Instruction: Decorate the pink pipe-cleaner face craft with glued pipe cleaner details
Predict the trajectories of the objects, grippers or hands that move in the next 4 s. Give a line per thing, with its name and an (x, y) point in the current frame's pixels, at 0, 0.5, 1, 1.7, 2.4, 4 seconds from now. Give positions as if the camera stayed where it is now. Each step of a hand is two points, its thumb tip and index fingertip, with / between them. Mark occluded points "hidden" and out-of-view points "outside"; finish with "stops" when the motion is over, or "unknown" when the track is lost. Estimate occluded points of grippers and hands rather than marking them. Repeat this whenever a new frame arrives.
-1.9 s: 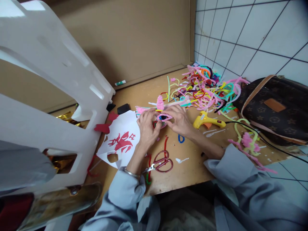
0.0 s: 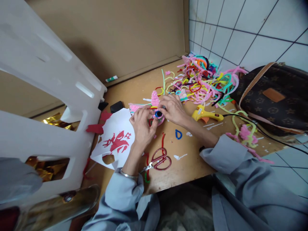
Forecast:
right hand: (160, 108)/(158, 111) (161, 105)/(158, 107) (165, 113)/(159, 115) (164, 115)/(160, 117) (166, 111)/(164, 112) (163, 113)/(160, 112)

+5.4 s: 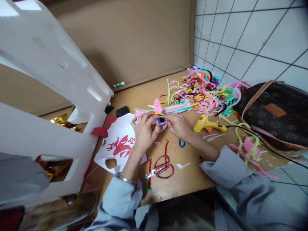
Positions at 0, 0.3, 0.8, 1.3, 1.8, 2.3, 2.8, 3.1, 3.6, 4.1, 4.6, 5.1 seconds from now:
left hand: (159, 123)/(159, 117) (159, 124)/(160, 116) (159, 124)/(159, 117) (158, 124)/(160, 117) (156, 124)/(157, 118) (156, 124)/(157, 118) (155, 125)/(154, 117) (149, 127)/(153, 116) (152, 125)/(155, 115) (153, 124)/(154, 116) stops
right hand: (167, 121)/(160, 120) (167, 122)/(161, 118) (164, 122)/(160, 121) (164, 122)/(162, 118) (169, 120)/(168, 122) (166, 121)/(164, 123) (167, 121)/(165, 124) (167, 121)/(165, 124) (168, 123)/(168, 124) stops

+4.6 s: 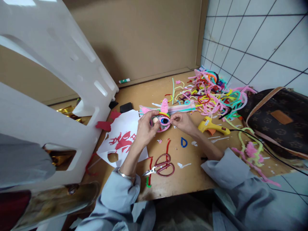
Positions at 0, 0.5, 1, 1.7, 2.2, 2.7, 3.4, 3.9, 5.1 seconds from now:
left hand: (158, 122)/(159, 114) (159, 122)/(159, 114) (159, 122)/(158, 115) (158, 125)/(159, 115) (158, 123)/(159, 115) (158, 122)/(159, 120) (157, 120)/(158, 121) (157, 120)/(158, 121) (161, 130)/(161, 110)

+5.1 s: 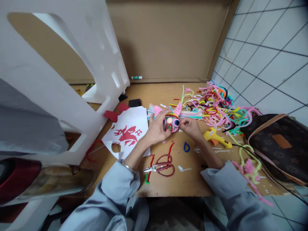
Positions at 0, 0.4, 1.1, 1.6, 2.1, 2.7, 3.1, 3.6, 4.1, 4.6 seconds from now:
left hand: (168, 131)/(172, 112) (166, 130)/(170, 112) (166, 130)/(168, 113) (167, 129)/(166, 113) (165, 129)/(169, 114) (154, 110)/(155, 120) (158, 113)/(160, 120) (161, 120)/(161, 119) (160, 121)/(159, 120) (160, 117)/(158, 119)
right hand: (180, 125)/(180, 126) (180, 124)/(180, 125) (178, 123)/(180, 123) (180, 122)/(178, 122) (176, 125)/(174, 120) (176, 124)/(175, 120) stops

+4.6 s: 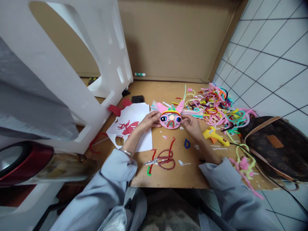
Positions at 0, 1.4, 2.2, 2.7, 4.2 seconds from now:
small pink pipe-cleaner scrap: (165, 137) (165, 137) (165, 137) (165, 137) (173, 135)
left hand: (164, 114)/(161, 115) (158, 110)/(154, 118) (153, 122)/(154, 124) (159, 131)/(160, 129) (173, 136)/(171, 138)
right hand: (182, 121)/(179, 118) (188, 117)/(188, 121) (182, 132)/(181, 134) (169, 139)/(166, 140) (174, 136)/(171, 138)

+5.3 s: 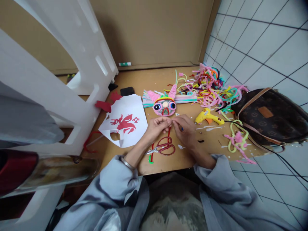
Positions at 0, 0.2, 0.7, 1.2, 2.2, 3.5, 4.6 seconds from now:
red-handled scissors: (162, 148) (162, 148) (162, 148) (162, 148) (162, 148) (164, 145) (172, 153)
left hand: (174, 121)/(171, 124) (173, 121)/(170, 124) (173, 120)/(171, 123) (174, 121)/(171, 125) (170, 122)/(171, 125) (167, 118)/(162, 129) (169, 124)/(169, 129)
right hand: (174, 122)/(170, 123) (174, 122)/(169, 122) (174, 120)/(171, 120) (175, 120)/(174, 124) (175, 118)/(175, 122) (174, 157)/(167, 158) (173, 141)/(169, 140)

